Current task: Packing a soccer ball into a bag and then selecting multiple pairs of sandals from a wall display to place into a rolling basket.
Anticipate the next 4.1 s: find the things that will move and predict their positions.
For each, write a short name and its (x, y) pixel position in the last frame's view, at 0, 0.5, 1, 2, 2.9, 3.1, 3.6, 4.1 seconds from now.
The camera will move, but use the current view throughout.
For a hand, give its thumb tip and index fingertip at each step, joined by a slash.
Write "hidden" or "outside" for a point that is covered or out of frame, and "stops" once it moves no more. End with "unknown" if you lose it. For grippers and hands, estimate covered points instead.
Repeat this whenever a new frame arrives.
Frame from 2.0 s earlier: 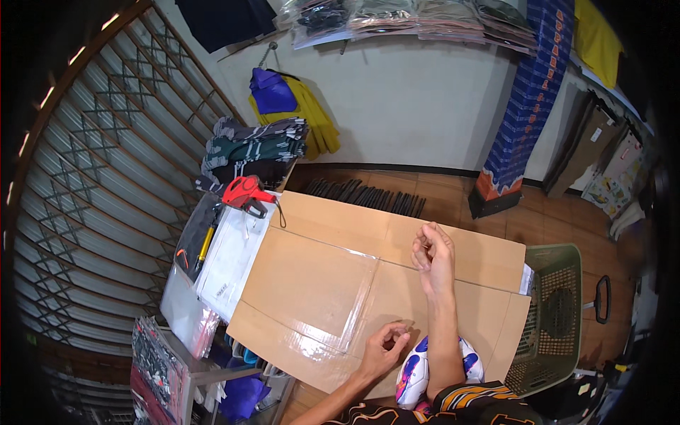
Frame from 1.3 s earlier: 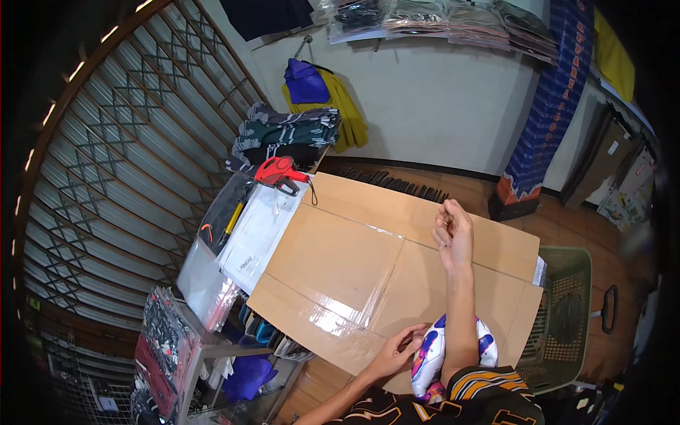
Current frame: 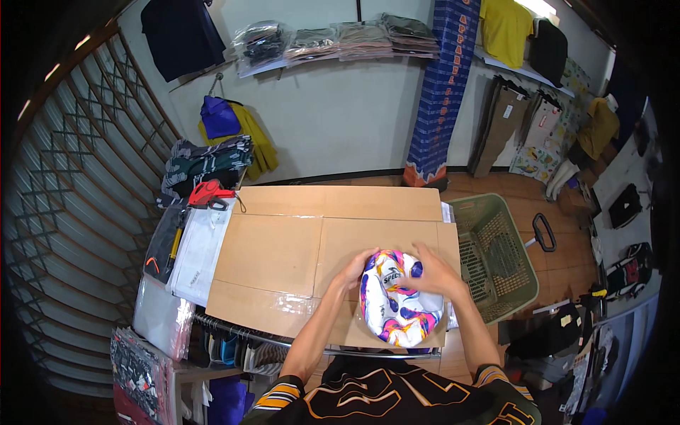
deflated white multicolored soccer ball: (401, 299) (402, 305) (379, 309) (337, 290) (319, 289) (316, 287) (313, 275) (311, 287)
left hand: (377, 248)/(392, 255) (368, 273)/(375, 272) (332, 295)/(336, 296) (229, 235)/(233, 239) (233, 258)/(227, 252) (284, 312)/(281, 303) (310, 379)/(305, 374) (289, 419)/(285, 416)
right hand: (403, 271)/(414, 242) (410, 286)/(410, 263) (377, 289)/(362, 272) (325, 268)/(310, 255) (319, 321)/(324, 253) (324, 327)/(322, 258) (322, 302)/(324, 247) (300, 346)/(292, 325)

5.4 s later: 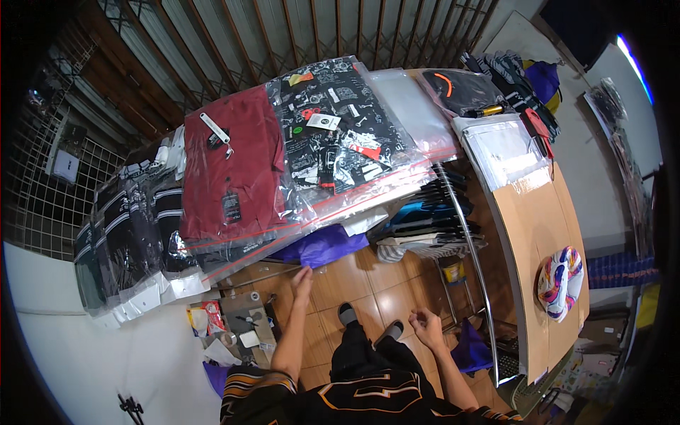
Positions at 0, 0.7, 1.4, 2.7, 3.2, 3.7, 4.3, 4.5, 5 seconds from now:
deflated white multicolored soccer ball: (560, 283) (560, 283) (562, 281) (553, 323) (554, 315) (538, 315) hidden hidden hidden
purple plastic bag: (324, 246) (515, 315) (516, 232) (578, 257) (588, 272) (580, 267) (575, 265) (574, 270) (570, 276)
left hand: (309, 270)/(308, 266) (461, 291)/(463, 264) (493, 210)/(490, 207) (559, 269)/(564, 263) (559, 300)/(571, 295) (549, 303)/(564, 298) (548, 318)/(562, 320) (548, 322)/(560, 324) (553, 295)/(552, 260)
right hand: (412, 318)/(415, 313) (513, 292)/(511, 285) (558, 301)/(582, 284) (552, 340)/(570, 325) (552, 315)/(572, 309) (544, 326)/(540, 320) (545, 297)/(543, 290) (551, 295)/(548, 283) (559, 298)/(554, 286)

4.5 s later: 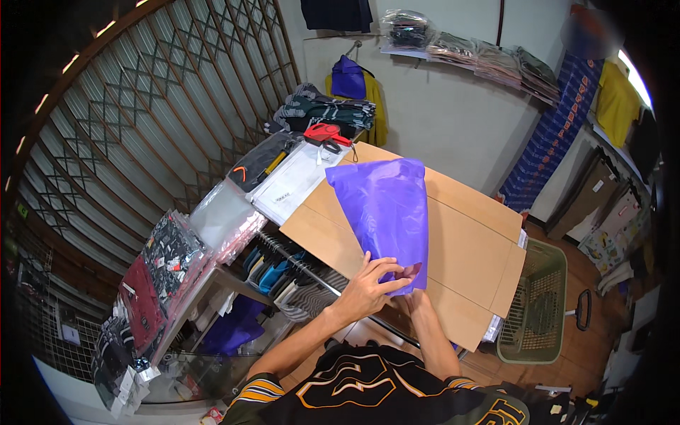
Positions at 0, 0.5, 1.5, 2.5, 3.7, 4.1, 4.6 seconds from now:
purple plastic bag: (385, 221) (390, 229) (284, 380) outside outside outside outside
left hand: (391, 290)/(408, 282) (380, 262)/(355, 234) (259, 403)/(267, 395) outside outside outside outside
right hand: (412, 255)/(400, 248) (398, 256)/(396, 248) (313, 356)/(310, 359) outside outside outside outside

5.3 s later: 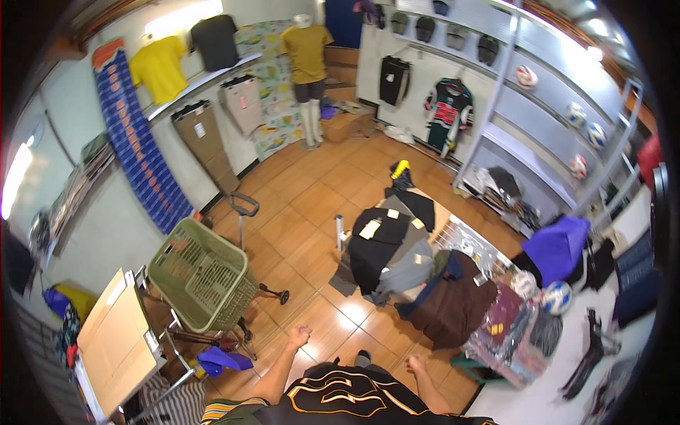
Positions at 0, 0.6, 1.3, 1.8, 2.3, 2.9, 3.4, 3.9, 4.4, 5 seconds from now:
green rolling basket with black handle: (202, 278) (202, 278) (202, 280) (209, 277) (231, 268) (244, 240) (263, 233) (284, 228) (306, 191) (325, 154)
left hand: (312, 328)/(308, 327) (276, 251)/(273, 251) (260, 215)/(258, 222) (255, 207)/(250, 217) (249, 198)/(253, 205) (230, 185)/(239, 194) (213, 181)/(214, 190) (204, 193)/(207, 202) (216, 209)/(225, 212) (252, 196)/(262, 195)
right hand: (408, 354)/(407, 357) (302, 233)/(302, 228) (257, 210)/(244, 213) (250, 201)/(242, 209) (241, 198)/(241, 206) (222, 189)/(222, 194) (199, 200)/(193, 208) (197, 221)/(194, 229) (228, 231)/(229, 241) (269, 202)/(276, 213)

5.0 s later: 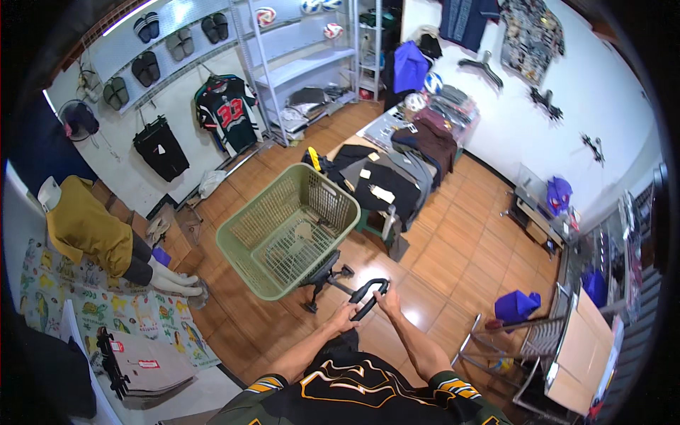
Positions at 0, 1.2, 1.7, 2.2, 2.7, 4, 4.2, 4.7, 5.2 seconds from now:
green rolling basket with black handle: (289, 231) (234, 160) (240, 138) (251, 119) (267, 111) (278, 105) stops
left hand: (360, 326)/(356, 313) (254, 241)/(244, 236) (240, 206)/(229, 207) (231, 177)/(224, 174) (226, 162)/(224, 155) (223, 142)/(227, 137) (214, 128)/(217, 125) (204, 106)/(206, 103) (201, 93)/(202, 90)
right hand: (375, 293)/(390, 281) (272, 225)/(275, 221) (255, 205)/(258, 198) (245, 179)/(251, 176) (233, 166)/(241, 165) (240, 149)/(255, 144) (240, 142)/(253, 137) (234, 128)/(245, 126) (237, 121)/(246, 120)

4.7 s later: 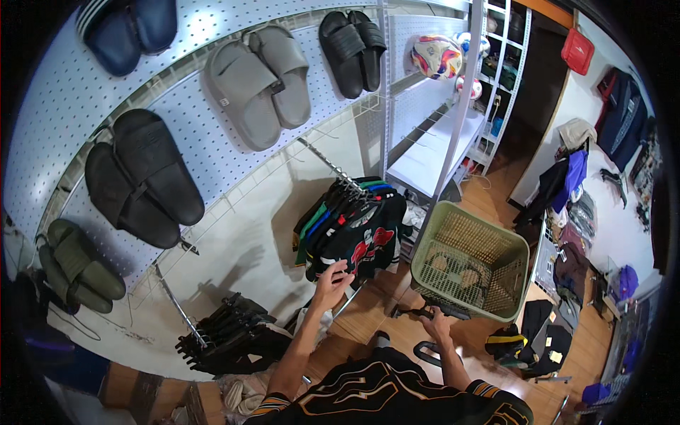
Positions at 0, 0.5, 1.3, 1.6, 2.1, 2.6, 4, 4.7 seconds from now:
pair of olive green sandals: (81, 267) (81, 267) (81, 267) (78, 266) (63, 295) (390, 240) (446, 272) (439, 254)
left hand: (352, 278)/(346, 262) (346, 251)/(340, 237) (104, 324)/(91, 332) (107, 306)/(91, 301) (104, 331)/(91, 330) (347, 274)/(335, 262) (442, 270)/(437, 266) (187, 251)/(165, 249)
right hand: (420, 317)/(433, 308) (419, 300)/(429, 291) (153, 298)/(142, 278) (125, 283)/(120, 249) (123, 308)/(110, 276) (411, 275)/(417, 269) (451, 280)/(452, 279) (254, 217)/(246, 201)

